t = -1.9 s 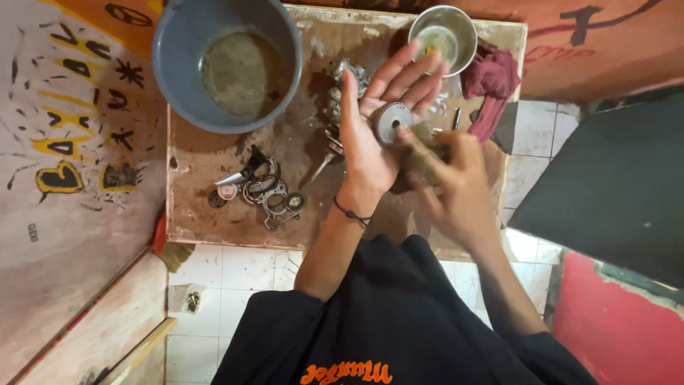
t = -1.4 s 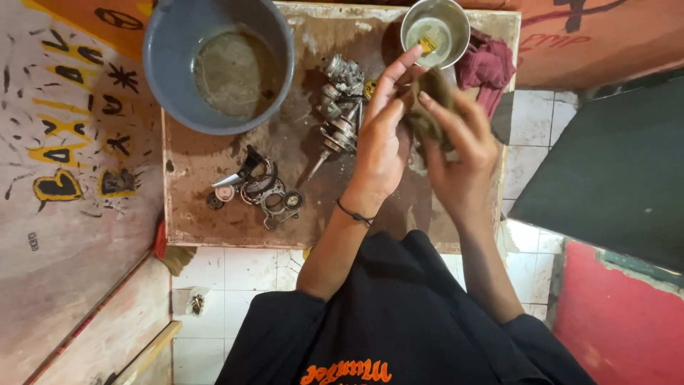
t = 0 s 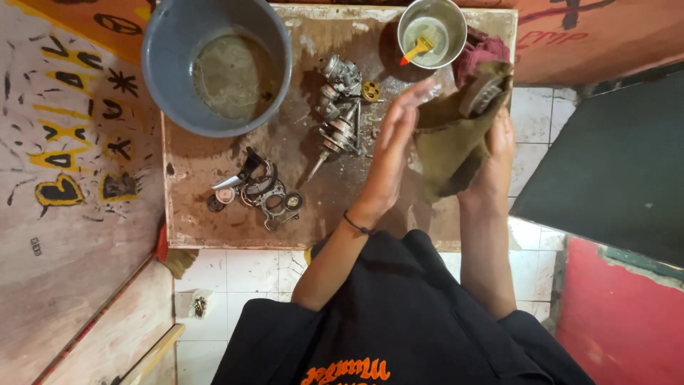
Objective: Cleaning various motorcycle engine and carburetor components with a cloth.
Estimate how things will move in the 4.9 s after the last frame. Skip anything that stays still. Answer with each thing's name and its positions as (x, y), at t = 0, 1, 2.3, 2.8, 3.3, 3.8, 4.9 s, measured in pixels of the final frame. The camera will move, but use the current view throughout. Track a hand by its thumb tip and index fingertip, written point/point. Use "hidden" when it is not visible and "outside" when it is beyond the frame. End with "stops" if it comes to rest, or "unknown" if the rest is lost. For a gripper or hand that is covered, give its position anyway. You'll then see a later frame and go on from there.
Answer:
olive green cloth: (454, 139) (466, 115) (434, 115) (465, 136) (425, 168) (438, 206) (429, 212)
round silver gear: (483, 94) (453, 114) hidden (441, 130) (416, 155) hidden (277, 193)
left hand: (419, 120)/(430, 92) (454, 131)/(444, 106) (416, 127)/(425, 113) (437, 135)/(443, 121) (419, 162)/(418, 155) (273, 191)/(266, 188) (377, 136)/(381, 120)
right hand: (501, 107)/(486, 89) (480, 114)/(476, 96) (430, 129)/(438, 97) (488, 96)/(461, 95) (433, 125)/(417, 132) (454, 184)/(442, 187) (449, 195)/(429, 201)

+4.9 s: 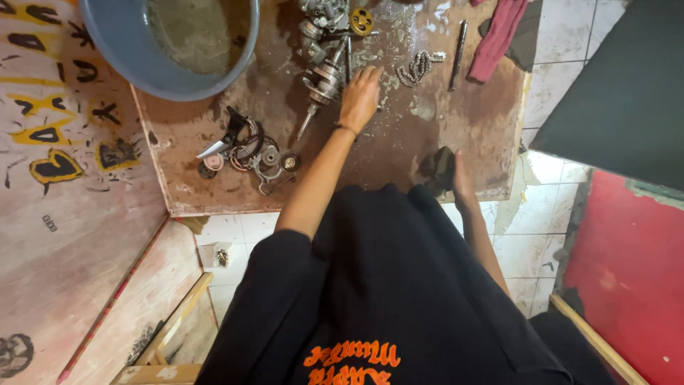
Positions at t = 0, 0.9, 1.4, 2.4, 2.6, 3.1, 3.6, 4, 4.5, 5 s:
olive green cloth: (439, 171) (444, 105) (441, 85) (453, 117) (434, 138) (467, 133) (444, 116) (435, 100) (433, 101) (433, 118)
left hand: (376, 87)/(380, 67) (418, 73)/(419, 50) (421, 95)/(440, 73) (434, 130)/(432, 120) (418, 134)/(422, 119) (441, 125)/(450, 83) (448, 110)/(444, 89) (425, 74)/(427, 81) (417, 48)/(413, 90) (434, 44)/(441, 43)
right hand: (461, 151)/(440, 157) (473, 102)/(463, 78) (457, 68)/(446, 61) (493, 86)/(476, 88) (455, 114)/(446, 73) (519, 99)/(486, 78) (498, 77)/(450, 101) (437, 107)/(431, 67) (452, 86)/(427, 82) (448, 91)/(430, 66)

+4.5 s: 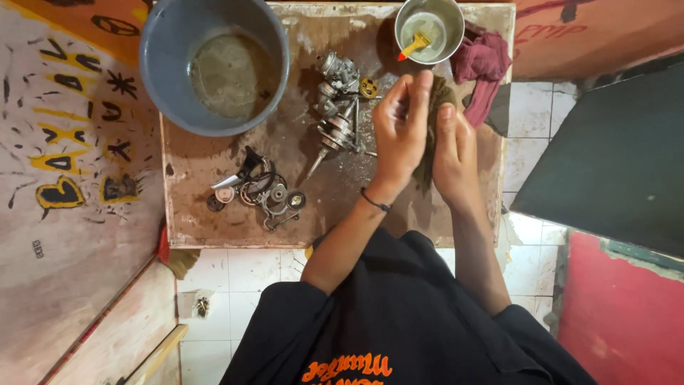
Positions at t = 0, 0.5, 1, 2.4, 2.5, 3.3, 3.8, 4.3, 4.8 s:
olive green cloth: (436, 123) (436, 136) (452, 138) (445, 180) (456, 159) (436, 144) (437, 153) (453, 116) (460, 117)
dark metal rod: (441, 108) (441, 108) (441, 108) (441, 108) (441, 108) (441, 121) (456, 114) (482, 78) (456, 54)
left hand: (427, 80)/(421, 113) (444, 70)/(446, 74) (460, 118)/(455, 88) (278, 186)/(269, 179) (278, 190)/(266, 180) (293, 188)/(285, 179) (339, 164)/(333, 156) (433, 129)/(430, 120) (426, 109)/(438, 113)
right hand: (452, 112)/(430, 110) (449, 113)/(434, 97) (482, 113)/(451, 106) (470, 164)/(455, 163) (474, 146)/(459, 142) (428, 140)/(445, 139) (441, 146)/(438, 145) (446, 120)/(443, 112) (465, 133)/(484, 105)

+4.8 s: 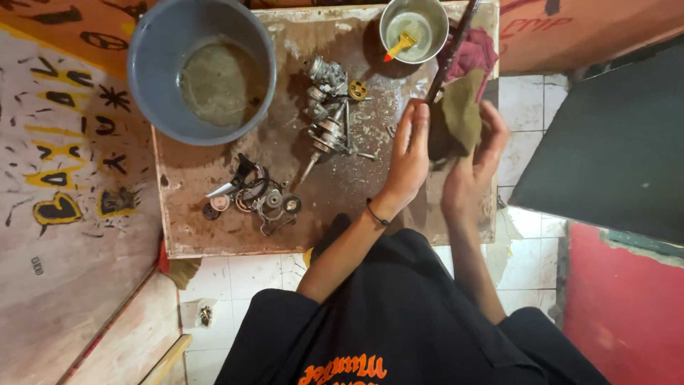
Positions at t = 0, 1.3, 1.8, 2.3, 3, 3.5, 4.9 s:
olive green cloth: (457, 115) (518, 155) (463, 135) (458, 119) (447, 121) (479, 111) (457, 104)
dark metal rod: (451, 53) (404, 52) (512, 101) (529, 93) (502, 94) (507, 126) (519, 77)
left hand: (423, 109)/(436, 112) (379, 99)/(390, 113) (451, 132)/(456, 134) (465, 156)/(467, 160) (445, 144)/(456, 155) (449, 150)/(463, 158) (449, 146)/(443, 146)
right hand: (463, 132)/(481, 103) (573, 161)/(551, 141) (467, 139)/(473, 125) (543, 97)/(516, 92) (498, 108)/(475, 98) (547, 87)/(526, 77) (491, 95)/(478, 108)

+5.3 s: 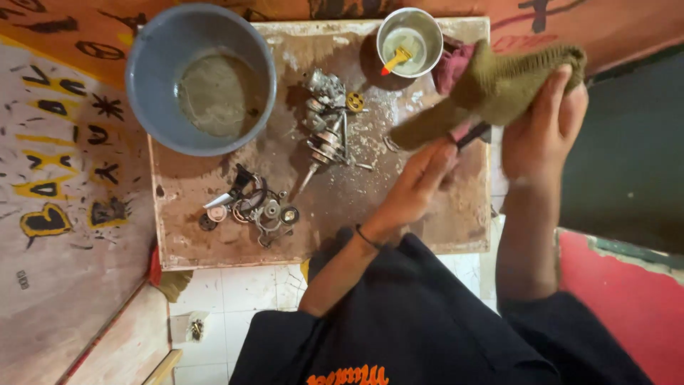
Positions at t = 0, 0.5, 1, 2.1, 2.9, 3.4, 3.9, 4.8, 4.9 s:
olive green cloth: (497, 91) (411, 142) (397, 105) (456, 131) (409, 134) (399, 150) (435, 138) (395, 138) (409, 122)
dark metal rod: (492, 120) (454, 105) hidden hidden hidden (446, 126) hidden hidden hidden
left hand: (444, 150)/(451, 163) (418, 150)/(424, 171) (373, 162)/(377, 184) (412, 166)/(410, 185) (397, 164)/(407, 185) (406, 178)/(404, 190) (404, 184)/(411, 173) (390, 164)/(389, 186) (395, 174)/(404, 179)
right hand: (550, 71)/(516, 80) (443, 127)/(432, 115) (411, 117)/(390, 97) (500, 103)/(471, 105) (418, 109)/(404, 106) (418, 139)/(406, 136) (417, 152)/(402, 142) (415, 119)/(398, 104) (404, 133)/(390, 82)

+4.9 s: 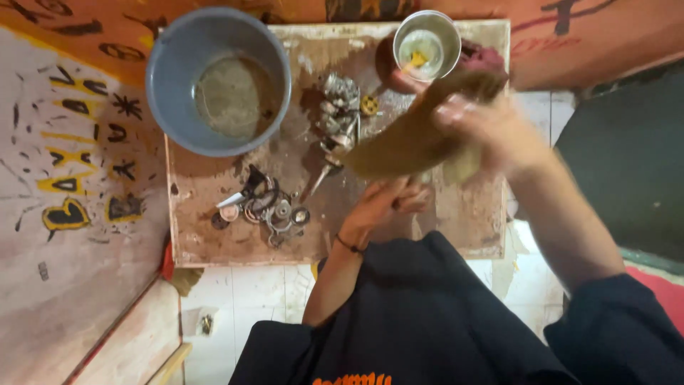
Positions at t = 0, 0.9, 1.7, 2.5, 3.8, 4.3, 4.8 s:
olive green cloth: (422, 134) (387, 194) (405, 154) (423, 127) (420, 117) (381, 135) (440, 121)
dark metal rod: hidden (425, 121) (451, 127) hidden (438, 130) (455, 112) hidden
left hand: (405, 182)/(414, 188) (441, 97)/(406, 103) (398, 165)/(404, 145) (426, 169)/(426, 192) (411, 164)/(418, 186) (414, 170)/(420, 192) (433, 166)/(428, 155)
right hand: (417, 145)/(404, 94) (407, 145)/(401, 135) (448, 142)/(439, 128) (465, 132)/(453, 124) (441, 119)/(427, 113) (436, 145)/(428, 141) (485, 121)/(462, 93)

